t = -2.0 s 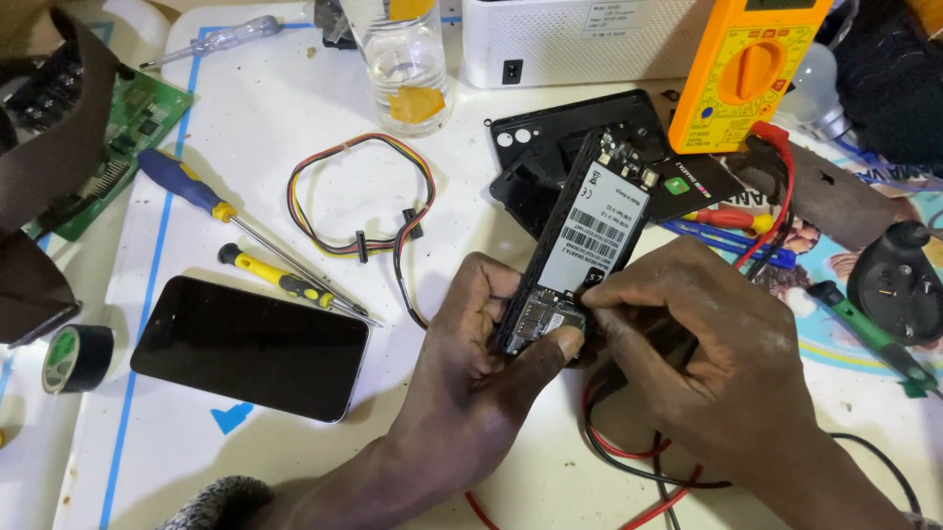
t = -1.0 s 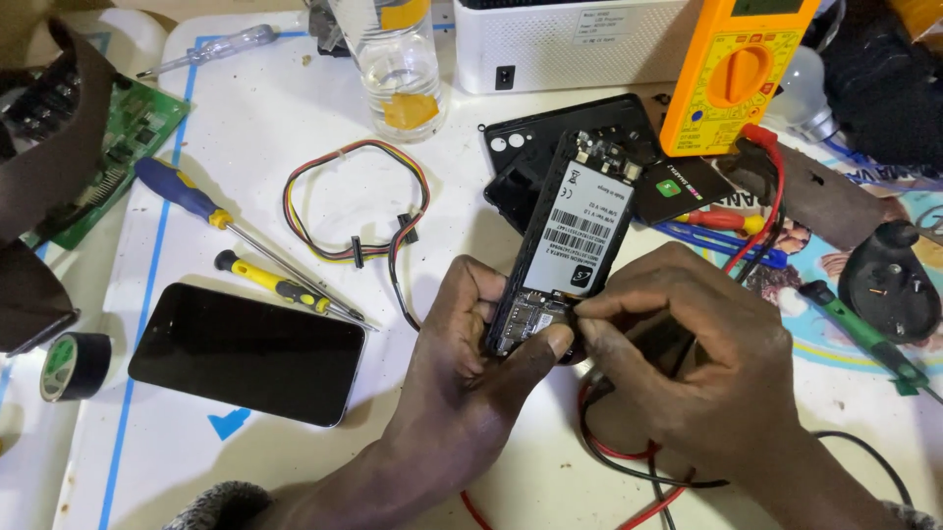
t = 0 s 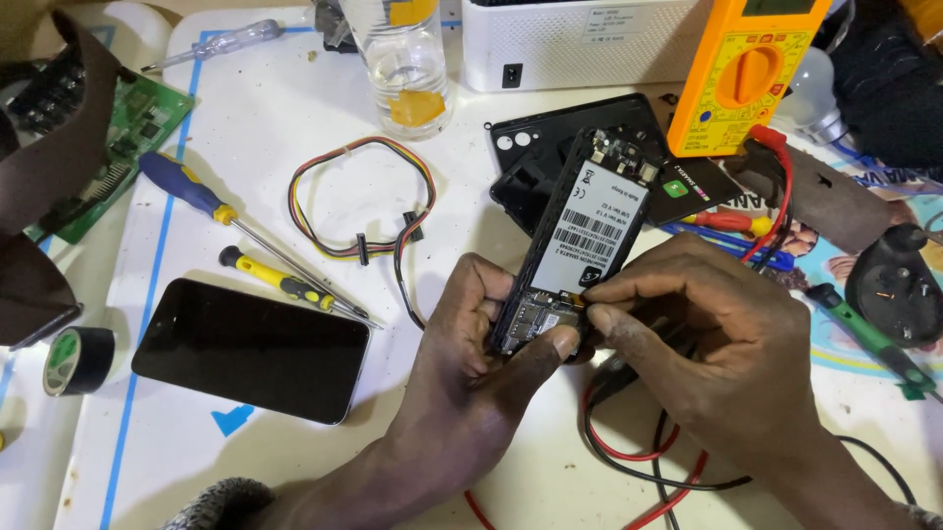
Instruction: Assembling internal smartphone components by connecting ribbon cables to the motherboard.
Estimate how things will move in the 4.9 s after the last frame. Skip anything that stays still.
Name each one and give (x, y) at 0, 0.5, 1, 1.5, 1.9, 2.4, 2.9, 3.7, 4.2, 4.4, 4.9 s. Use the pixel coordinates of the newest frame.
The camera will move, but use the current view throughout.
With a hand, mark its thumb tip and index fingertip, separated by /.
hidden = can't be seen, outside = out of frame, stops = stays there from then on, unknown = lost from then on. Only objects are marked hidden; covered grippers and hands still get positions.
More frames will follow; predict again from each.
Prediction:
opened smartphone with white barcode label: (575, 246) (575, 246) (578, 247) (591, 251) (591, 252) (585, 252) (577, 248) (588, 247) (596, 250) (598, 249) (590, 242)
left hand: (569, 331)/(528, 312) (570, 333)/(529, 311) (574, 333)/(535, 315) (576, 339)/(533, 325) (576, 337)/(529, 325) (575, 336)/(530, 325) (571, 335)/(527, 313) (577, 339)/(531, 317) (583, 344)/(534, 314) (584, 347)/(534, 317) (573, 331)/(538, 301)
right hand: (596, 307)/(596, 297) (598, 309)/(596, 302) (599, 310)/(605, 309) (602, 316)/(606, 311) (601, 315)/(602, 310) (598, 315)/(602, 310) (599, 328)/(592, 301) (605, 320)/(637, 306) (603, 311)/(655, 314) (624, 308)/(659, 304) (644, 307)/(648, 290)

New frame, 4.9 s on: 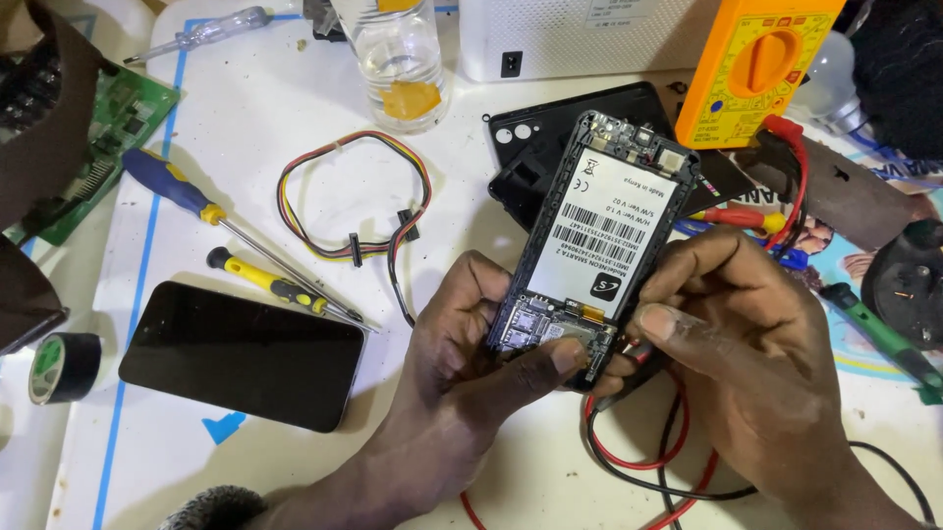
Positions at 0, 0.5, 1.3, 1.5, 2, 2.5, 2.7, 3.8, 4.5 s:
opened smartphone with white barcode label: (594, 247) (599, 250) (600, 247) (598, 246) (549, 263) (531, 264) (536, 267) (523, 243) (517, 241)
left hand: (575, 346)/(538, 310) (576, 356)/(531, 319) (567, 339)/(558, 287) (567, 337)/(553, 295) (594, 359)/(586, 292) (576, 346)/(565, 299) (571, 345)/(562, 298) (579, 343)/(559, 282) (576, 345)/(562, 280)
right hand: (651, 317)/(655, 298) (641, 325)/(661, 307) (649, 304)/(669, 279) (643, 305)/(665, 279) (642, 298)/(654, 272) (600, 332)/(630, 281) (604, 323)/(632, 281) (632, 309)/(620, 283) (605, 320)/(619, 286)

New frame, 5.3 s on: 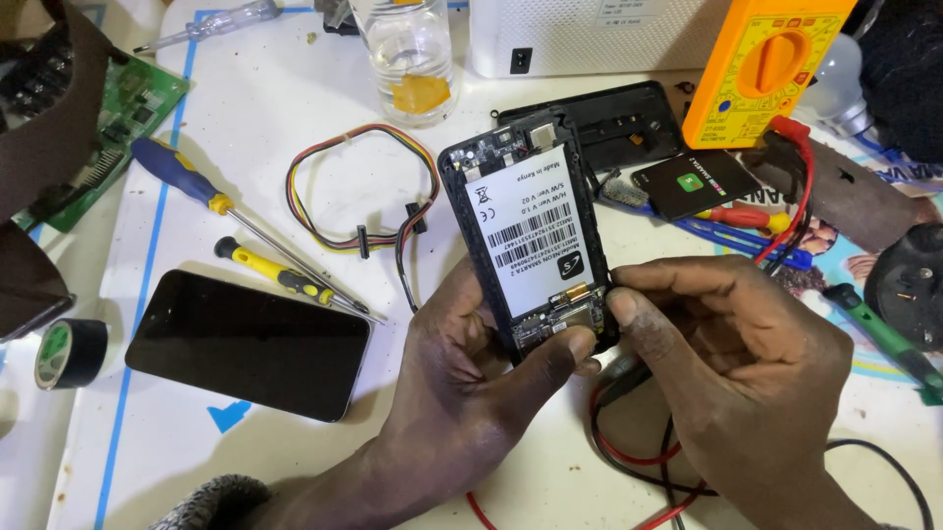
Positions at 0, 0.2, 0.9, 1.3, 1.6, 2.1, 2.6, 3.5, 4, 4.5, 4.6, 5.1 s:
opened smartphone with white barcode label: (528, 236) (527, 235) (551, 257) (524, 232) (524, 232) (529, 236) (535, 240) stops
left hand: (588, 334)/(571, 277) (588, 332)/(571, 275) (583, 341)/(556, 289) (585, 315)/(570, 269) (584, 316)/(573, 273) (588, 324)/(577, 276) (592, 333)/(581, 277) (592, 334)/(577, 280) (597, 338)/(587, 265) (599, 343)/(583, 291) (598, 343)/(586, 287) (598, 348)/(585, 279)
right hand: (620, 298)/(633, 276) (620, 297)/(636, 276) (626, 301)/(642, 298) (622, 311)/(616, 280) (636, 294)/(619, 278) (614, 299)/(621, 282) (621, 302)/(631, 290) (621, 308)/(635, 295) (632, 300)/(635, 291) (630, 300)/(637, 300) (630, 299)/(638, 298) (628, 298)/(632, 286)

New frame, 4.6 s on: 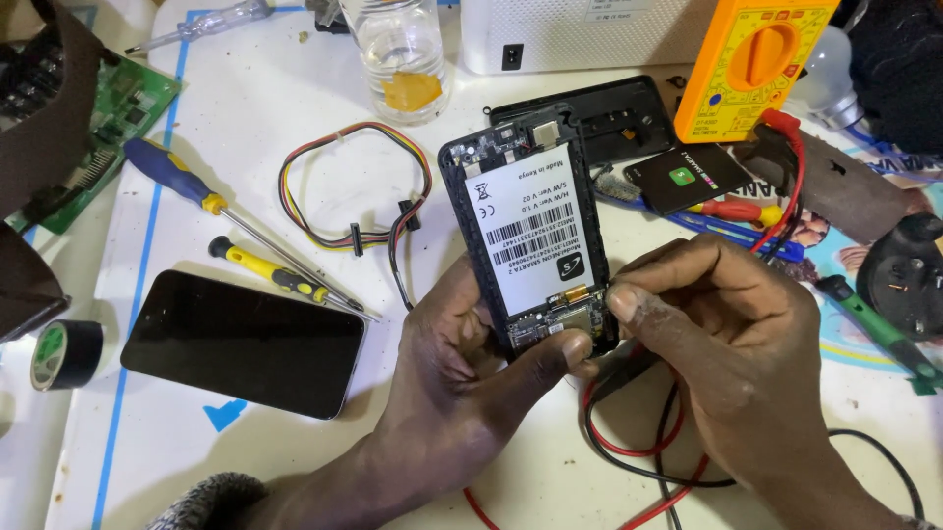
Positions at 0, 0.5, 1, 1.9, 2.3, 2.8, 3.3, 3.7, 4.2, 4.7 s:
opened smartphone with white barcode label: (528, 236) (528, 235) (531, 236) (532, 245) (541, 256) (534, 247) (535, 245) (540, 248) (546, 234) (539, 240)
left hand: (585, 337)/(574, 282) (585, 342)/(573, 275) (581, 341)/(569, 272) (580, 341)/(568, 264) (581, 338)/(582, 282) (579, 332)/(572, 267) (579, 337)/(569, 251) (574, 341)/(581, 260) (571, 323)/(592, 265) (580, 331)/(593, 282)
right hand: (620, 294)/(628, 293) (617, 293)/(623, 281) (616, 295)/(612, 276) (612, 305)/(611, 284) (602, 316)/(617, 284) (598, 302)/(607, 286) (635, 289)/(605, 271) (644, 296)/(610, 276) (642, 279)/(631, 241) (656, 270)/(635, 238)

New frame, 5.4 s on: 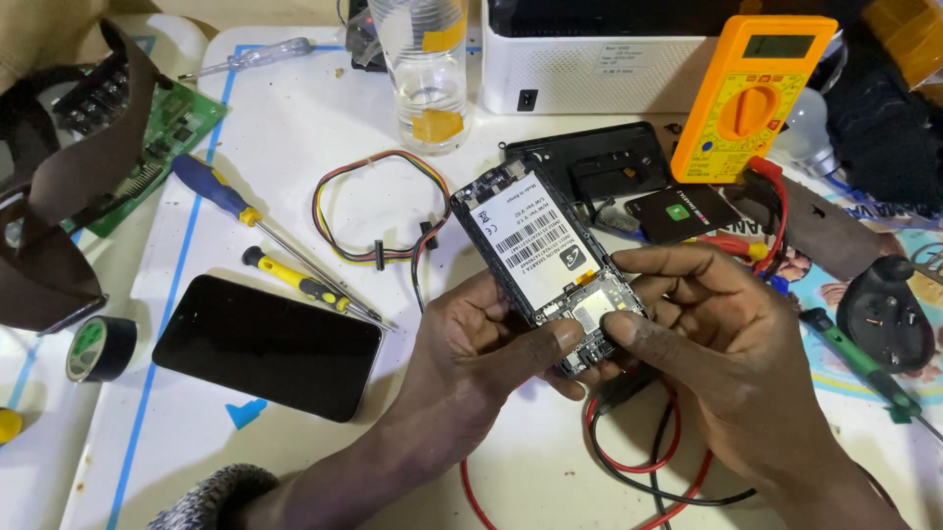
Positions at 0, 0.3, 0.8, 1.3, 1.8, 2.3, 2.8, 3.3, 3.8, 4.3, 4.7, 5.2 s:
opened smartphone with white barcode label: (545, 262) (544, 265) (541, 262) (538, 254) (525, 237) (511, 235) (502, 222) stops
left hand: (580, 331)/(583, 298) (578, 330)/(589, 283) (574, 326)/(586, 291) (572, 323)/(581, 288) (563, 320)/(564, 282) (554, 310)/(558, 274) (548, 309)/(545, 273) (551, 314)/(549, 288) (557, 317)/(556, 293) stops
right hand: (618, 323)/(621, 265) (613, 328)/(623, 267) (616, 320)/(616, 264) (640, 308)/(615, 257) (611, 335)/(621, 264) (603, 332)/(634, 261) (595, 324)/(600, 309) (592, 324)/(604, 319) (594, 332)/(604, 315) (592, 326)/(605, 315) (599, 329)/(610, 313) (593, 325)/(609, 314)

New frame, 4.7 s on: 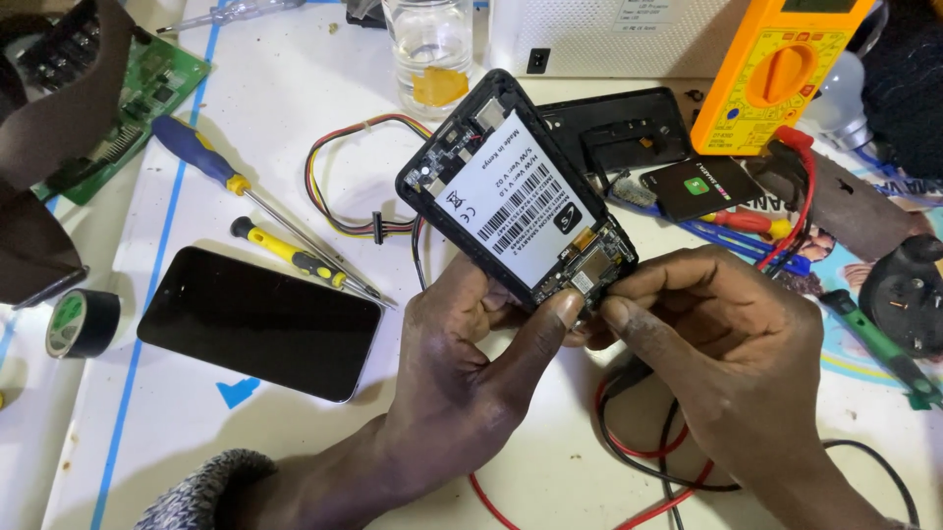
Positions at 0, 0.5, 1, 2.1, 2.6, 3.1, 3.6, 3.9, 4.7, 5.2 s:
left hand: (572, 300)/(566, 274) (575, 303)/(565, 272) (575, 298)/(572, 258) (574, 297)/(572, 260) (565, 293)/(563, 242) (584, 308)/(578, 286) (577, 301)/(575, 264) (567, 288)/(559, 235) (566, 288)/(567, 245) (568, 284)/(572, 240)

